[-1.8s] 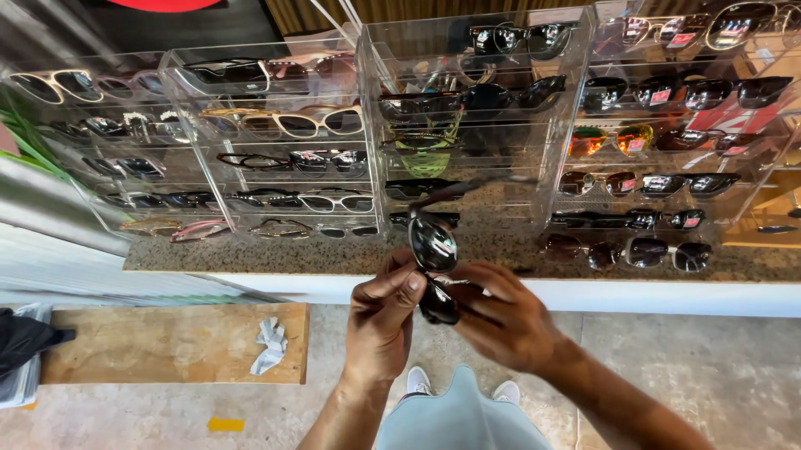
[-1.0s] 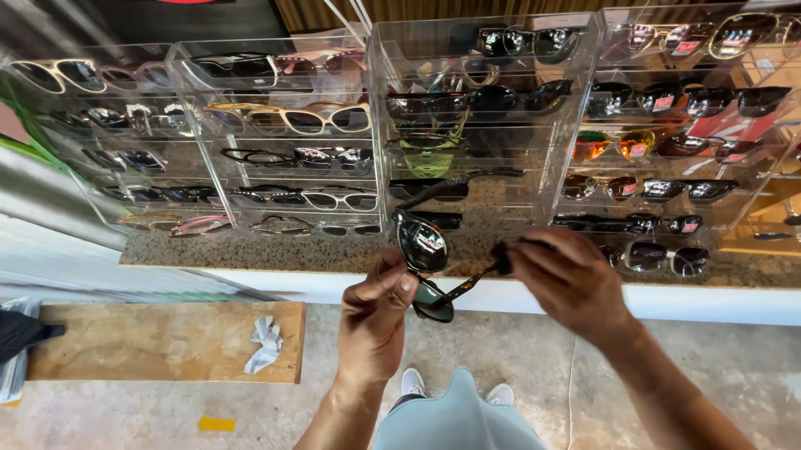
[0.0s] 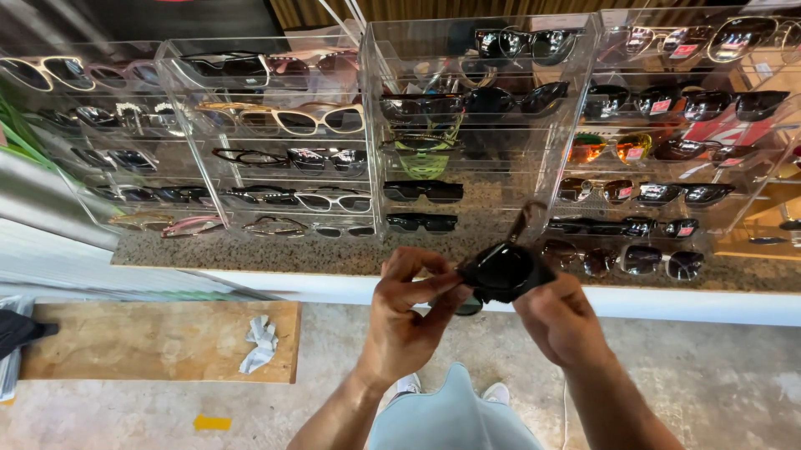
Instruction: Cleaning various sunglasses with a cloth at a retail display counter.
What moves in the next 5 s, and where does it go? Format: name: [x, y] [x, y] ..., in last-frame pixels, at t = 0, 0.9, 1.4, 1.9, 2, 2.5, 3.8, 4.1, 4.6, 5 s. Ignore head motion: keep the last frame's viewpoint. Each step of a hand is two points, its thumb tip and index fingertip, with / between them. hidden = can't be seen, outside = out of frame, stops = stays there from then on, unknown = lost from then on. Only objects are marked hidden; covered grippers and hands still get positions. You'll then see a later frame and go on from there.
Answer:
dark tortoiseshell sunglasses: [482, 278] [477, 279] [460, 253] [470, 258] [464, 259] [455, 254] [442, 242] [444, 231] [443, 235] [440, 237]
black cleaning cloth: [516, 275] [528, 275] [501, 272] [478, 298] [493, 302] [495, 291] [502, 267] [467, 259] [452, 261] [449, 269]
left hand: [464, 293]/[464, 277] [458, 295]/[460, 279] [447, 267]/[447, 258] [455, 267]/[457, 254] [452, 268]/[456, 255] [442, 266]/[445, 251] [433, 260]/[440, 253] [440, 262]/[452, 256] [433, 265]/[443, 260] [428, 267]/[437, 261]
right hand: [548, 302]/[548, 325] [547, 282]/[512, 294] [534, 282]/[503, 258] [513, 286]/[467, 290] [520, 286]/[478, 287] [526, 284]/[488, 274] [519, 281]/[489, 276] [452, 294]/[462, 272] [449, 296]/[446, 259] [443, 304]/[443, 272]

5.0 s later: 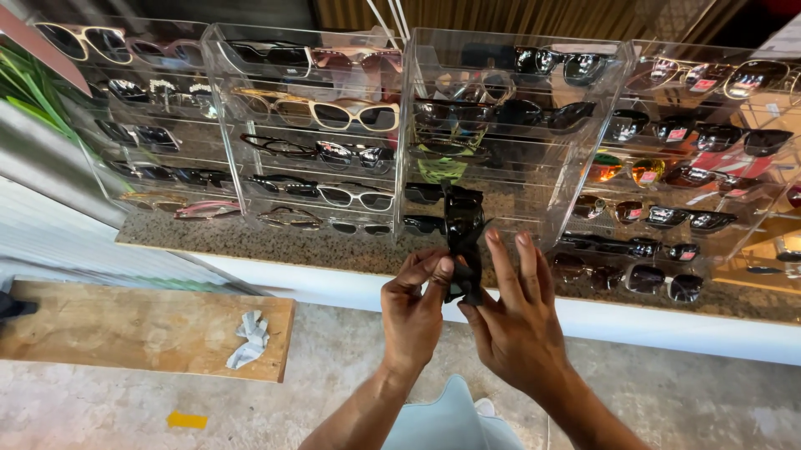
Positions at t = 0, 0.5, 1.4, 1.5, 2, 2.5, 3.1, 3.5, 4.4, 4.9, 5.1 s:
dark tortoiseshell sunglasses: [462, 238] [455, 239] [456, 249] [456, 256] [494, 257] [483, 263] [455, 259] [488, 266] [496, 261] [503, 265] [491, 263]
black cleaning cloth: [469, 269] [462, 274] [492, 295] [509, 284] [496, 296] [512, 289] [529, 319] [503, 331] [523, 335] [506, 327] [513, 333]
left hand: [448, 266]/[456, 261] [440, 266]/[445, 259] [437, 262]/[446, 259] [438, 263]/[447, 260] [474, 271]/[482, 261] [465, 270]/[474, 265] [437, 265]/[451, 262] [471, 274]/[478, 272] [481, 272]/[489, 270] [483, 274]/[491, 268] [477, 271]/[484, 265]
right hand: [461, 303]/[463, 272] [458, 314]/[450, 274] [496, 301]/[485, 273] [534, 281]/[515, 255] [535, 285]/[509, 287] [538, 292]/[511, 295] [564, 310]/[536, 332] [533, 307]/[510, 336] [547, 299]/[515, 318] [536, 301]/[511, 308] [525, 307]/[497, 322]

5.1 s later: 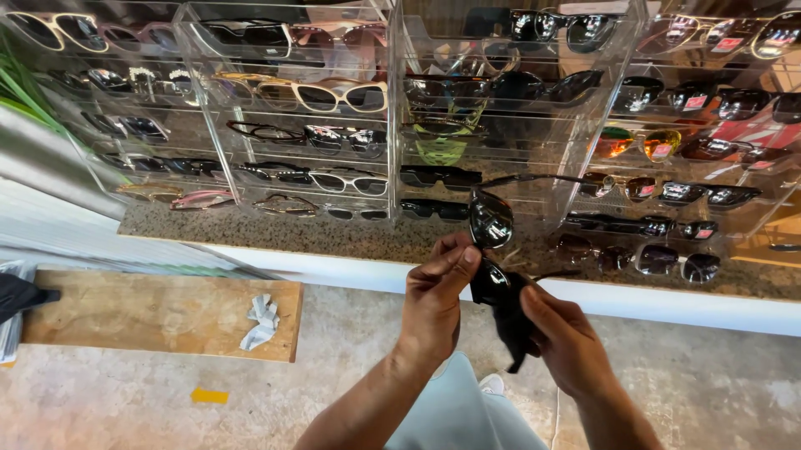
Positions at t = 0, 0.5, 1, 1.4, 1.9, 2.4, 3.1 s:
dark tortoiseshell sunglasses: [489, 250] [481, 246] [491, 248] [506, 263] [504, 267] [513, 286] [504, 313]
black cleaning cloth: [514, 320] [529, 323] [519, 306] [540, 301] [541, 295] [574, 269] [569, 231]
left hand: [474, 258]/[482, 252] [467, 253]/[476, 254] [473, 257]/[478, 254] [487, 274]/[491, 268] [489, 277]/[490, 261] [499, 294]/[495, 298] [495, 332]/[498, 322]
right hand: [527, 294]/[498, 309] [552, 285]/[525, 308] [550, 269]/[521, 309] [573, 258]/[541, 285] [582, 261]/[546, 283] [597, 268]/[580, 257] [575, 235]/[564, 233]

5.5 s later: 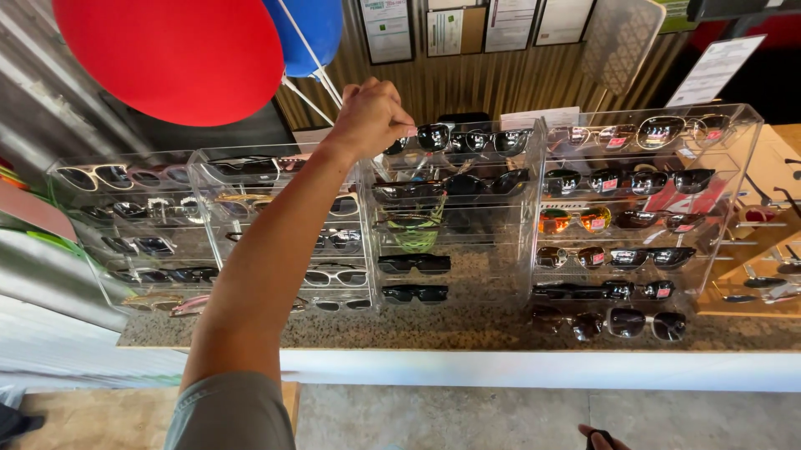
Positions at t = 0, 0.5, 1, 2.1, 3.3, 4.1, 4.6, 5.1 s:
dark tortoiseshell sunglasses: [417, 139] [422, 134] [453, 134] [421, 207] [427, 204] [428, 203] [407, 205] [412, 213]
black cleaning cloth: hidden hidden [596, 402] [529, 201] [515, 217] [560, 201] [465, 353] [482, 369]
left hand: [415, 135]/[412, 129] [418, 131]/[417, 124] [443, 132]/[442, 126] [415, 223]/[413, 208] [418, 223]/[423, 209] [414, 221]/[416, 207] [392, 222]/[393, 208] [399, 223]/[399, 214]

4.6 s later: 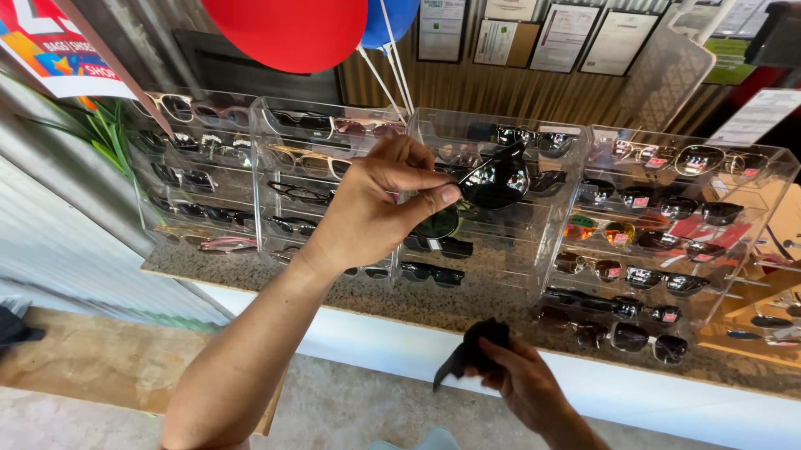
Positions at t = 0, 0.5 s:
black cleaning cloth: [476, 351] [491, 369]
right hand: [493, 344]/[480, 340] [507, 348]/[476, 362]

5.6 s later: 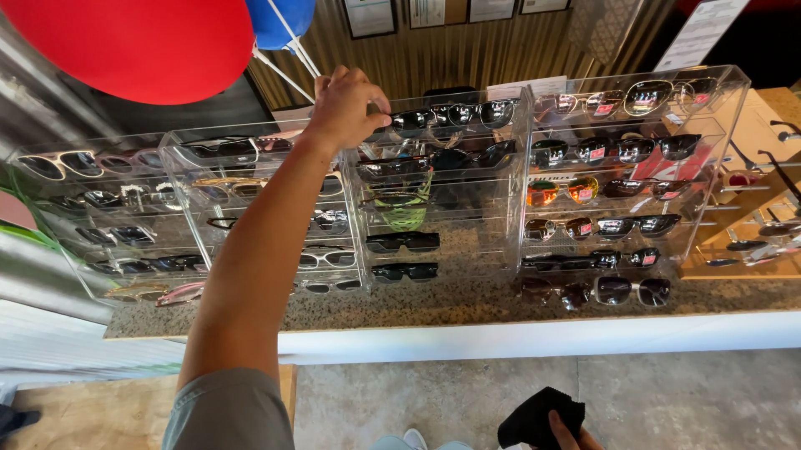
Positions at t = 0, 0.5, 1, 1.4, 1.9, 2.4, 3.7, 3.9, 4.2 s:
dark tortoiseshell sunglasses: [400, 122] [398, 123] [384, 136] stops
black cleaning cloth: hidden hidden [525, 412] [485, 413] [437, 391] [405, 418] [419, 419] [425, 419] [427, 421]
black sunglasses: [473, 156] [473, 156] [473, 156] [473, 156] [473, 156] [480, 160] [457, 303] stops
left hand: [390, 123]/[385, 115] [387, 121]/[382, 113] [433, 229]/[433, 225] [471, 419]/[473, 402] [416, 398]/[422, 401] [405, 412]/[412, 419] [422, 416]/[423, 423] [428, 419]/[431, 422] [429, 419]/[432, 423]

